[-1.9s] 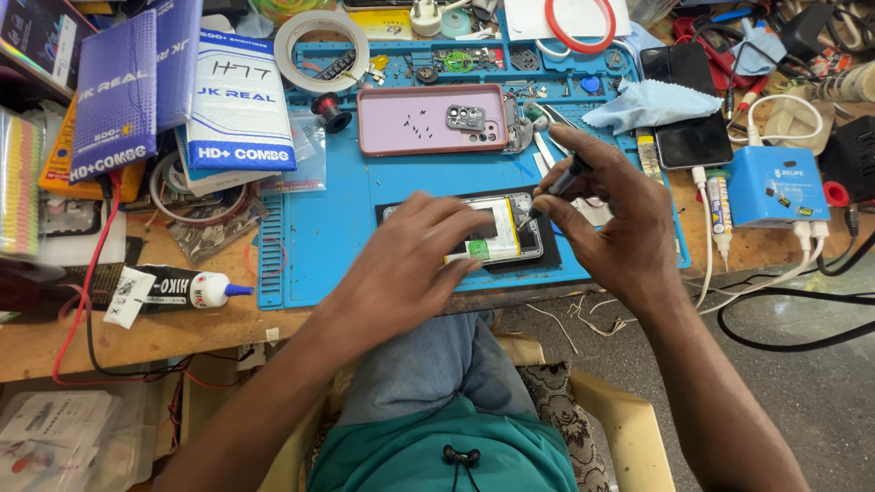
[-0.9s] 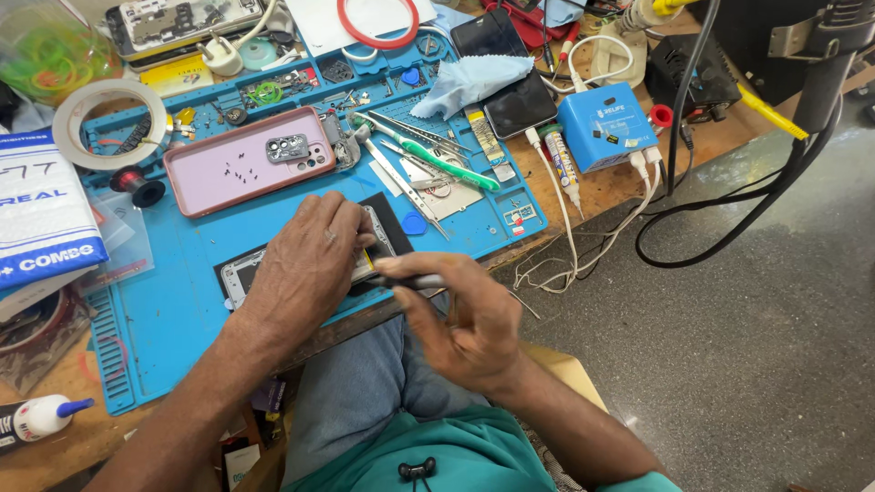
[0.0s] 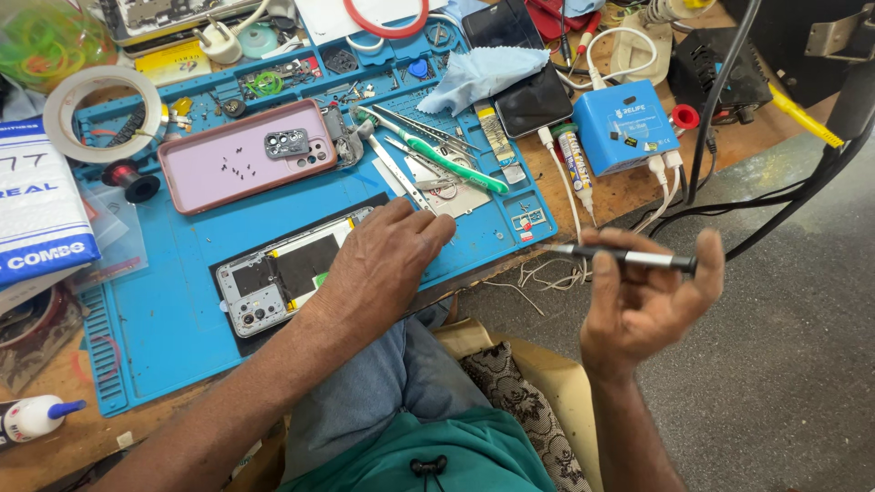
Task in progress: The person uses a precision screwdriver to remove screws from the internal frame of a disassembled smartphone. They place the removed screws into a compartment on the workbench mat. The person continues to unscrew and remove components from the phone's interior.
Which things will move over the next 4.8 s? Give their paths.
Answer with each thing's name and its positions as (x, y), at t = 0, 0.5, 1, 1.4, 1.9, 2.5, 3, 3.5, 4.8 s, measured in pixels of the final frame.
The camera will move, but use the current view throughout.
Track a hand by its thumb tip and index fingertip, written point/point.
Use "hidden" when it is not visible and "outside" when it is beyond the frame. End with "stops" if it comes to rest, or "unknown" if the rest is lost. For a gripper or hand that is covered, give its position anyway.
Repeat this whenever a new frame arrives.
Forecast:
black and silver precision screwdriver: (625, 256) (647, 224) (633, 220) (620, 218) (631, 208) (628, 213) (629, 213) (653, 214) (565, 220)
left hand: (423, 250)/(438, 238) (378, 278)/(393, 258) (383, 314)/(371, 292) (384, 315)/(369, 297) (431, 263)/(436, 249) (529, 226)/(526, 218) (530, 223)/(533, 220) (531, 212)/(530, 213) (448, 221)/(468, 249)
right hand: (610, 248)/(707, 239) (626, 226)/(730, 212) (607, 219)/(704, 204) (596, 219)/(686, 199) (615, 205)/(711, 187) (612, 210)/(711, 193) (614, 212)/(711, 195) (630, 209)/(737, 198) (537, 221)/(665, 195)

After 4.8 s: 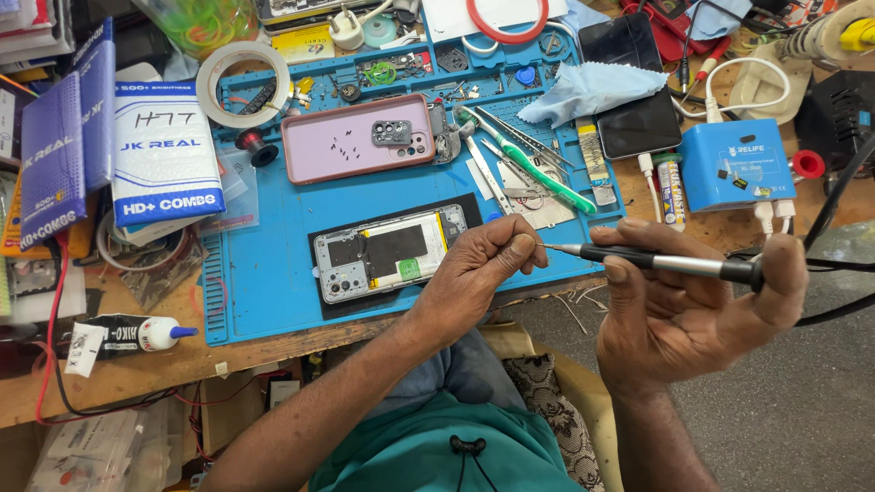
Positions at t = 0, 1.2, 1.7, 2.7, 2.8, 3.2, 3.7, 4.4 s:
black and silver precision screwdriver: (654, 261) (474, 218) (465, 219) (467, 211) (473, 212) (467, 210) (673, 268) (699, 262)
left hand: (531, 237)/(543, 267) (428, 287)/(435, 251) (440, 313)/(450, 255) (439, 313)/(449, 255) (439, 311)/(449, 253) (437, 311)/(449, 254) (440, 307)/(459, 256) (564, 286)/(596, 245)
right hand: (622, 256)/(774, 260) (470, 231)/(487, 184) (446, 224)/(446, 181) (449, 227)/(458, 172) (450, 225)/(460, 169) (451, 228)/(449, 176) (629, 266)/(773, 267) (672, 255)/(785, 262)

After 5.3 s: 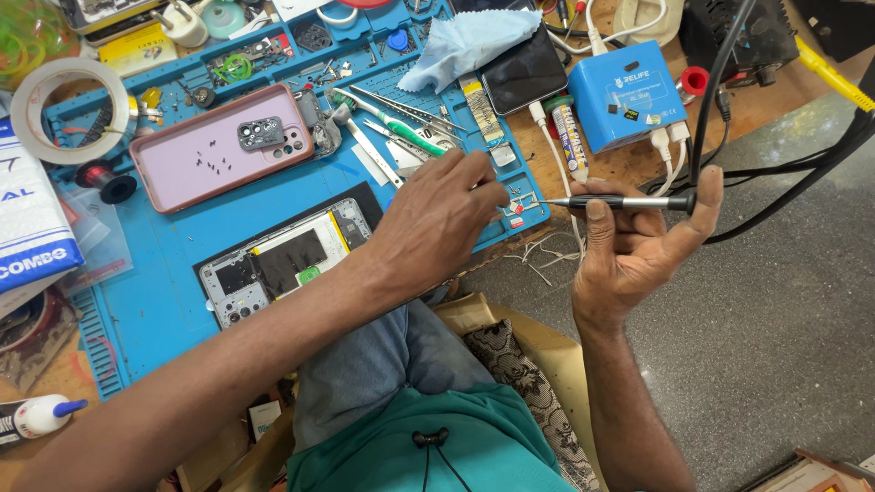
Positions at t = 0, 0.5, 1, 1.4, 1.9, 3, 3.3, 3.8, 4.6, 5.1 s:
black and silver precision screwdriver: (621, 202) (623, 201) (623, 201) (636, 203) (561, 204) (404, 202) (398, 200) (340, 183) stops
left hand: (494, 218)/(500, 204) (530, 206)/(523, 201) (508, 192)/(511, 190) (497, 196)/(498, 206) (440, 207)/(452, 222) (325, 301)/(310, 250) (329, 300)/(313, 250) (290, 321)/(259, 247) (255, 334)/(203, 256) (255, 332)/(232, 269)
right hand: (599, 198)/(706, 188) (602, 195)/(716, 186) (602, 196)/(713, 186) (605, 196)/(757, 190) (534, 206)/(672, 182) (389, 208)/(444, 164) (388, 210)/(434, 167) (343, 196)/(330, 142) (340, 201)/(325, 140) (328, 198)/(313, 136)

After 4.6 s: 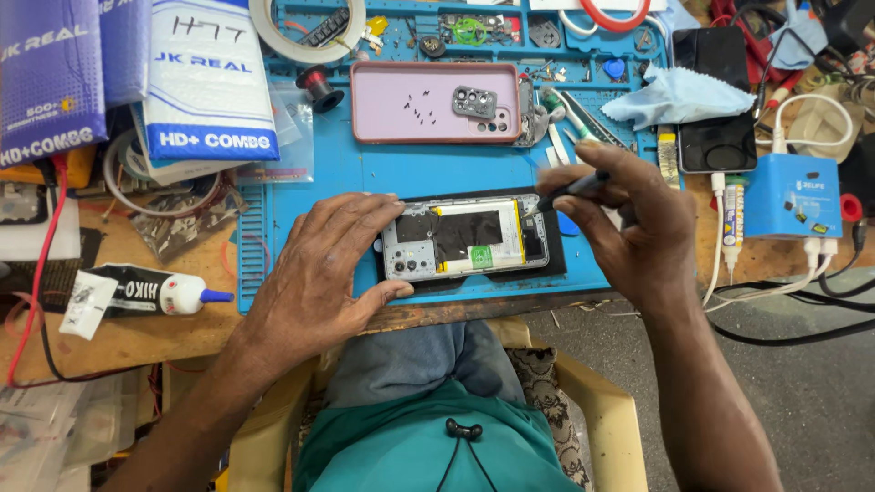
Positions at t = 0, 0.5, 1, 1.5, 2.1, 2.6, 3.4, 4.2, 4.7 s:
black and silver precision screwdriver: (571, 190) (581, 193) (571, 184) (614, 197) (664, 271) (644, 230) (638, 228) (604, 232) (591, 220)
left hand: (407, 294)/(397, 204) (407, 292)/(414, 226) stops
right hand: (547, 203)/(590, 148) (541, 196)/(590, 142) (537, 203)/(581, 130) (579, 211)/(647, 157) (652, 262)/(750, 263) (624, 224)/(723, 205) (610, 224)/(708, 200) (581, 242)/(637, 193) (572, 232)/(621, 179)

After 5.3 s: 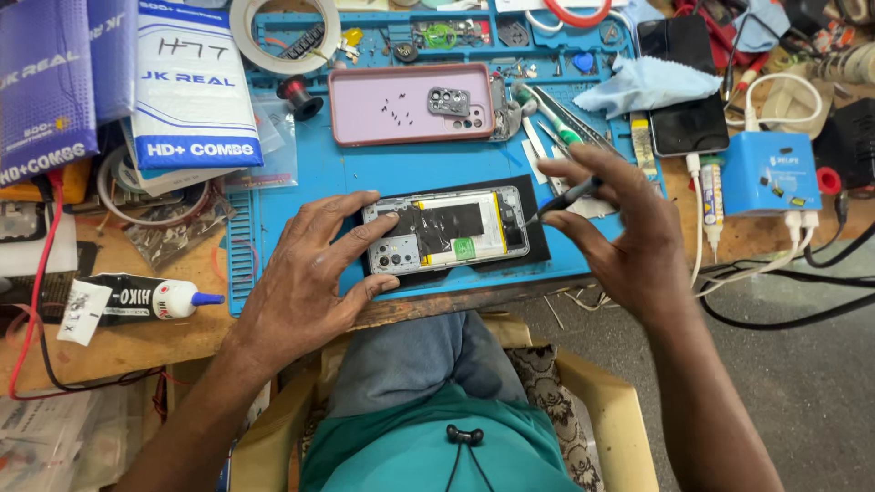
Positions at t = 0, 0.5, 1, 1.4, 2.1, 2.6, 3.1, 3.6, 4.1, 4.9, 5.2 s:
black and silver precision screwdriver: (566, 198) (573, 194) (576, 206) (763, 261) (754, 253) (708, 234) (620, 198) (606, 209) (596, 214) (574, 185) (553, 176)
opened smartphone with exposed battery: (446, 231) (445, 231) (443, 230) (418, 235) (418, 235) (458, 231) (452, 229) stops
left hand: (393, 286)/(392, 218) (391, 283)/(392, 216) (386, 282)/(388, 217) (371, 286)/(376, 216) (373, 287)/(375, 217) (434, 269)/(440, 229) (515, 211)/(507, 196) (461, 178)/(452, 177) (462, 188)/(460, 170) (438, 228)/(431, 172) (393, 292)/(379, 188)
right hand: (540, 207)/(578, 148) (545, 219)/(581, 159) (550, 219)/(596, 161) (749, 249)/(867, 269) (737, 246)/(849, 266) (693, 228)/(812, 233) (604, 192)/(720, 176) (582, 205)/(681, 185) (571, 212)/(661, 192) (552, 194)/(610, 149) (527, 191)/(568, 129)

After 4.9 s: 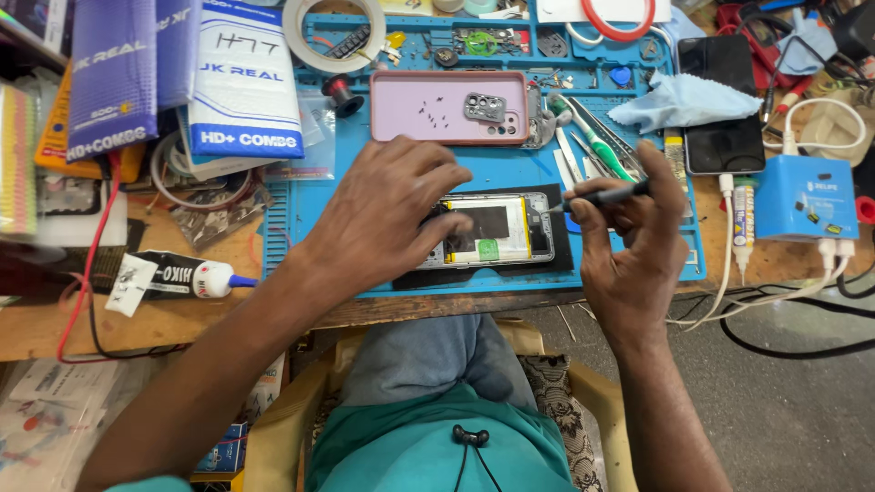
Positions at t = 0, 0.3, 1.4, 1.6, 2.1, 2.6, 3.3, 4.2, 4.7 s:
black and silver precision screwdriver: (603, 197) (583, 187) (595, 179) (593, 183) (607, 177) (552, 150) (638, 206) (640, 209) (597, 193)
left hand: (464, 230)/(462, 174) (416, 289)/(411, 187) (409, 279)/(401, 192) (407, 279)/(401, 192) (410, 278)/(400, 192) (413, 280)/(400, 191) (411, 282)/(401, 193) (412, 283)/(399, 194) (413, 277)/(395, 177)
right hand: (580, 205)/(643, 164) (555, 200)/(602, 142) (560, 191)/(610, 136) (556, 195)/(607, 137) (581, 180)/(639, 128) (533, 155)/(585, 109) (625, 199)/(695, 175) (623, 205)/(700, 180) (573, 200)/(614, 151)

